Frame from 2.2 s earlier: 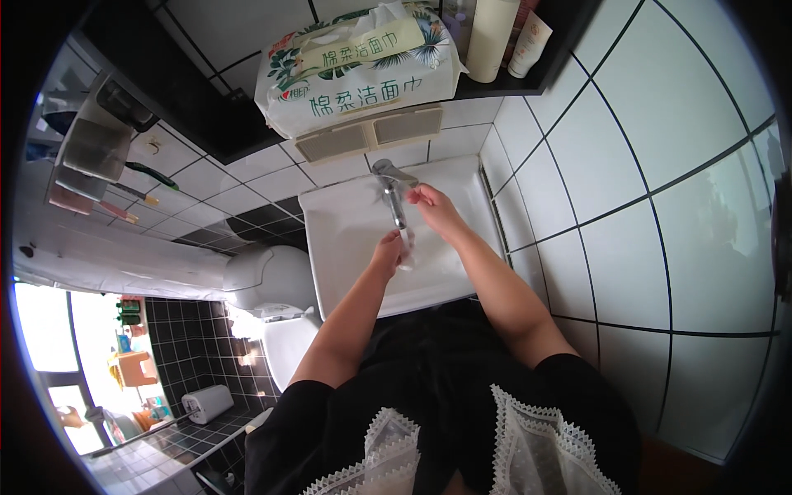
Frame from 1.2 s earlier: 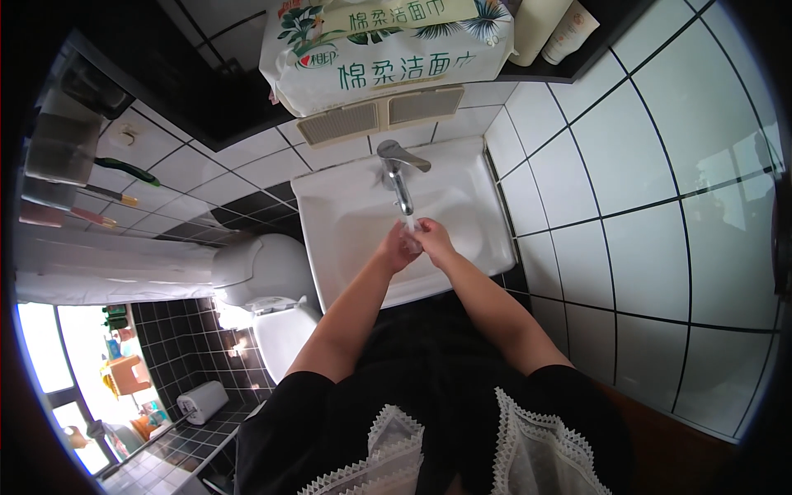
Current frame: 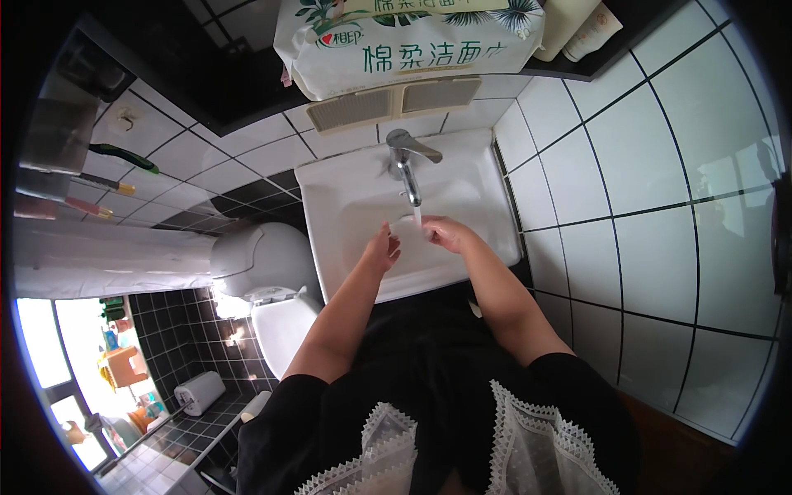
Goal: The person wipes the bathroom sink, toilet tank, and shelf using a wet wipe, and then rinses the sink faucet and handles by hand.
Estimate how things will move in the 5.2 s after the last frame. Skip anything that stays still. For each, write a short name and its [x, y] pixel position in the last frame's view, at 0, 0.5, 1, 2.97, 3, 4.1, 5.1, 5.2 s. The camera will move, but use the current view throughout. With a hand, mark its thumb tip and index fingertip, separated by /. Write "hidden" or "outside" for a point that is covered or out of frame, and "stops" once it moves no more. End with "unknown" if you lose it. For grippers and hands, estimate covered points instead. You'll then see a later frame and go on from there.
white wet wipe: [407, 233] [412, 237] [418, 242] [417, 231] [416, 231] [417, 231] [427, 235] [420, 229]
left hand: [383, 220]/[394, 233] [411, 209]/[424, 219] [417, 226]/[421, 232] [398, 220]/[406, 225] [400, 221]/[406, 224] [393, 228]/[397, 220] [411, 230]/[411, 230] [404, 225]/[403, 226]
right hand: [418, 224]/[411, 222] [400, 230]/[404, 233] [421, 215]/[429, 222] [426, 210]/[422, 222] [427, 211]/[421, 220] [422, 215]/[409, 215] [426, 232]/[418, 225] [435, 227]/[428, 226]

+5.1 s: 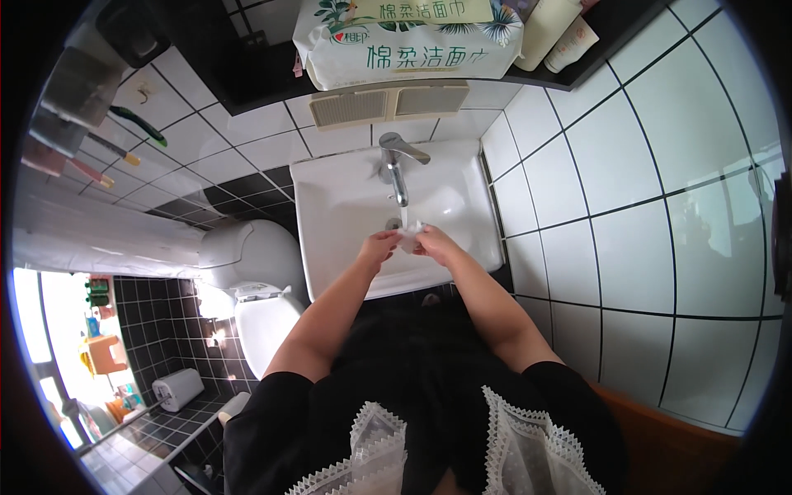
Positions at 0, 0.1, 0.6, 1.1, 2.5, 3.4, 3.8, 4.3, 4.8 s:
white wet wipe: [410, 240] [404, 234] [396, 235] [402, 230] hidden hidden hidden [402, 218] [402, 191]
left hand: [395, 234]/[395, 235] [388, 230]/[387, 230] [375, 225]/[377, 225] [386, 216]/[386, 216] [410, 241]/[415, 246] [409, 201]/[420, 165] [388, 223]/[392, 206] [382, 239]/[385, 213] [386, 195]/[389, 194]
right hand: [409, 236]/[402, 230] [418, 232]/[411, 231] [410, 229]/[408, 221] [415, 234]/[416, 233] [409, 223]/[394, 228] [456, 168]/[459, 209] [452, 188]/[459, 214] [405, 212]/[391, 204] [407, 201]/[408, 177]

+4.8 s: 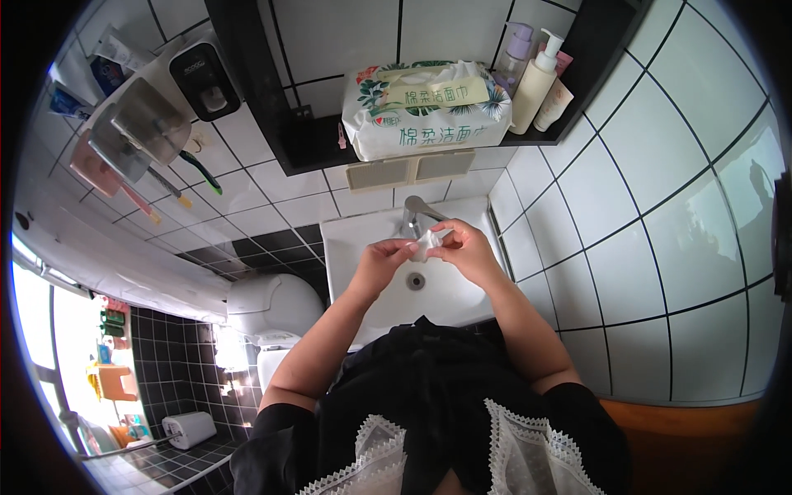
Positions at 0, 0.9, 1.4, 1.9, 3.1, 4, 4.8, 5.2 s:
white wet wipe: [426, 245] [417, 241] [439, 232] [481, 221] [476, 177] [441, 280] [373, 281] [388, 271]
floral pack of facial towels: [427, 110] [427, 110] [427, 110] [427, 110] [435, 115] [396, 251] [339, 263] [340, 265]
left hand: [413, 249]/[414, 248] [398, 240]/[395, 240] [434, 240]/[433, 230] [403, 295]/[398, 280] [406, 172]/[397, 145] [376, 295]/[362, 266] [316, 277]/[319, 280] [316, 279]/[318, 279]
right hand: [431, 253]/[431, 233] [446, 242]/[441, 222] [443, 246]/[442, 237] [467, 207]/[458, 207] [483, 166]/[493, 146] [435, 265]/[437, 242] [366, 268]/[368, 262] [388, 263]/[386, 259]

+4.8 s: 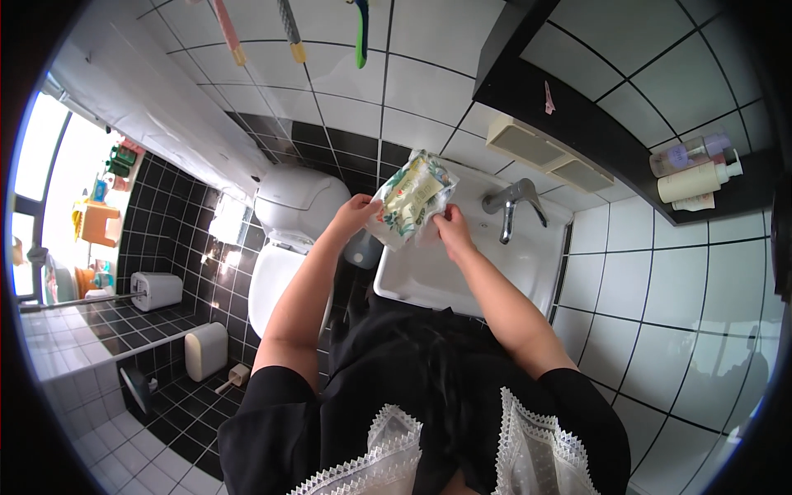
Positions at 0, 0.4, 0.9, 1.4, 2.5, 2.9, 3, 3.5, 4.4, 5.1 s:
white wet wipe: [432, 230] [453, 229] [458, 230] [452, 230] [619, 167] [510, 100] [511, 99] [599, 152] [564, 134] [569, 138]
floral pack of facial towels: [411, 198] [410, 201] [408, 203] [424, 212] [454, 229] stops
pink hair clip: [548, 98] [548, 98] [548, 98] [548, 98] [508, 144] [488, 164] [489, 163] [513, 170] [489, 178] [495, 179]
left hand: [378, 199]/[376, 203] [376, 202]/[375, 201] [376, 205]/[364, 186] [409, 214]/[406, 192] [497, 149]/[501, 146] [457, 155]/[469, 156] [458, 153]/[471, 154] [487, 161]/[495, 163] [472, 168]/[484, 173] [479, 168]/[492, 174]
right hand: [433, 215]/[435, 209] [459, 222]/[457, 216] [469, 220]/[464, 213] [459, 220]/[455, 213] [602, 191]/[621, 167] [517, 125]/[517, 105] [516, 126]/[514, 106] [593, 168]/[597, 155] [567, 147]/[573, 142] [574, 157]/[580, 147]

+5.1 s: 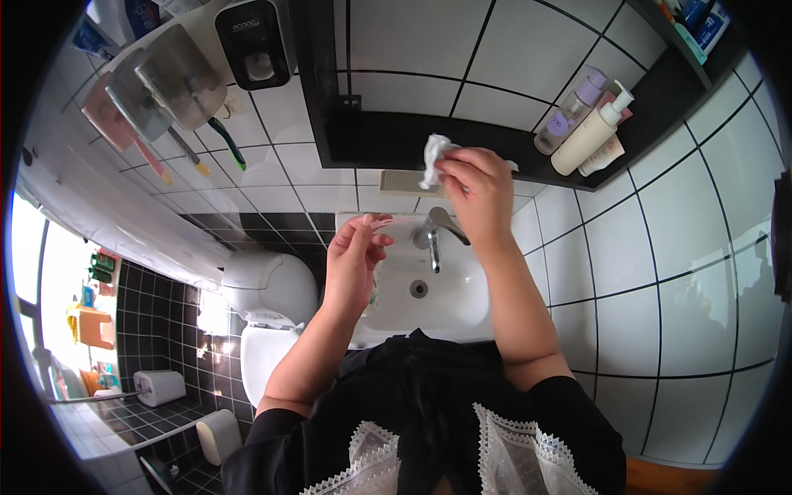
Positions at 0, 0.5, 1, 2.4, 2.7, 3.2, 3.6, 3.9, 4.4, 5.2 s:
white wet wipe: [436, 161] [458, 165] [458, 166] [455, 164] [455, 162] [356, 131] [371, 144] [447, 160] [353, 133] [344, 154]
pink hair clip: [381, 222] [371, 218] [386, 212] [375, 218] [370, 155] [354, 187] [365, 195] [379, 178] [314, 192] [332, 189]
left hand: [364, 217]/[379, 219] [355, 206]/[368, 209] [362, 197]/[373, 201] [353, 199]/[358, 200] [378, 183]/[371, 174] [359, 214]/[348, 209] [369, 218]/[355, 213] [370, 202]/[362, 198] [286, 215]/[278, 215] [314, 218]/[300, 218]
right hand: [449, 175]/[447, 165] [458, 182]/[457, 173] [459, 189]/[458, 175] [460, 180]/[449, 169] [463, 181]/[453, 169] [343, 166]/[358, 128] [371, 181]/[363, 167] [450, 185]/[442, 180] [353, 159]/[339, 142] [363, 163]/[335, 163]

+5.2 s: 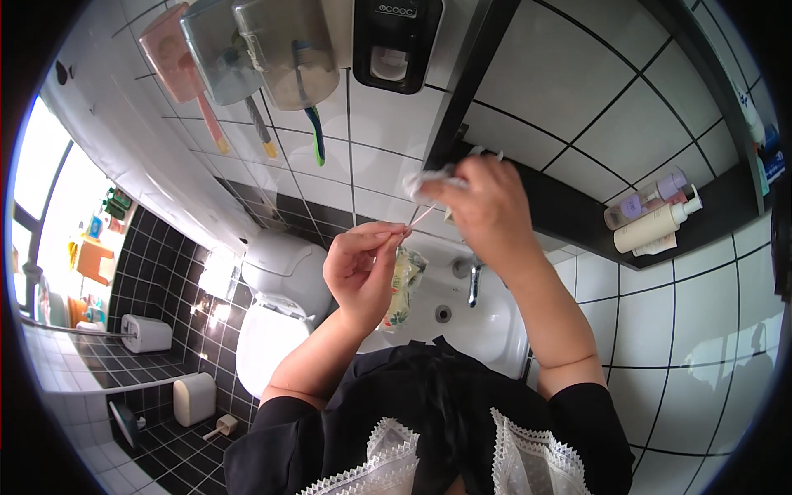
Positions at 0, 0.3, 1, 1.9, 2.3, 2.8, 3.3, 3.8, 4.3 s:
white wet wipe: [436, 182] [529, 203] [534, 211] [524, 196] [503, 177] [556, 205] [535, 194] [536, 178] [546, 182]
pink hair clip: [420, 218] [463, 199] [459, 184] [454, 173] stops
left hand: [391, 242]/[378, 240] [440, 229]/[445, 227] [426, 191]/[417, 203] [469, 245]/[483, 204] [505, 229]/[526, 196] [547, 269]/[575, 230] [517, 242]/[533, 212] [523, 211]/[532, 187] [540, 207]/[549, 183]
right hand: [452, 197]/[425, 189] [528, 232]/[520, 227] [533, 241]/[526, 235] [512, 242]/[508, 219] [524, 225]/[530, 194] [562, 270]/[577, 240] [534, 240]/[546, 213] [533, 211]/[542, 190] [551, 205]/[560, 183]

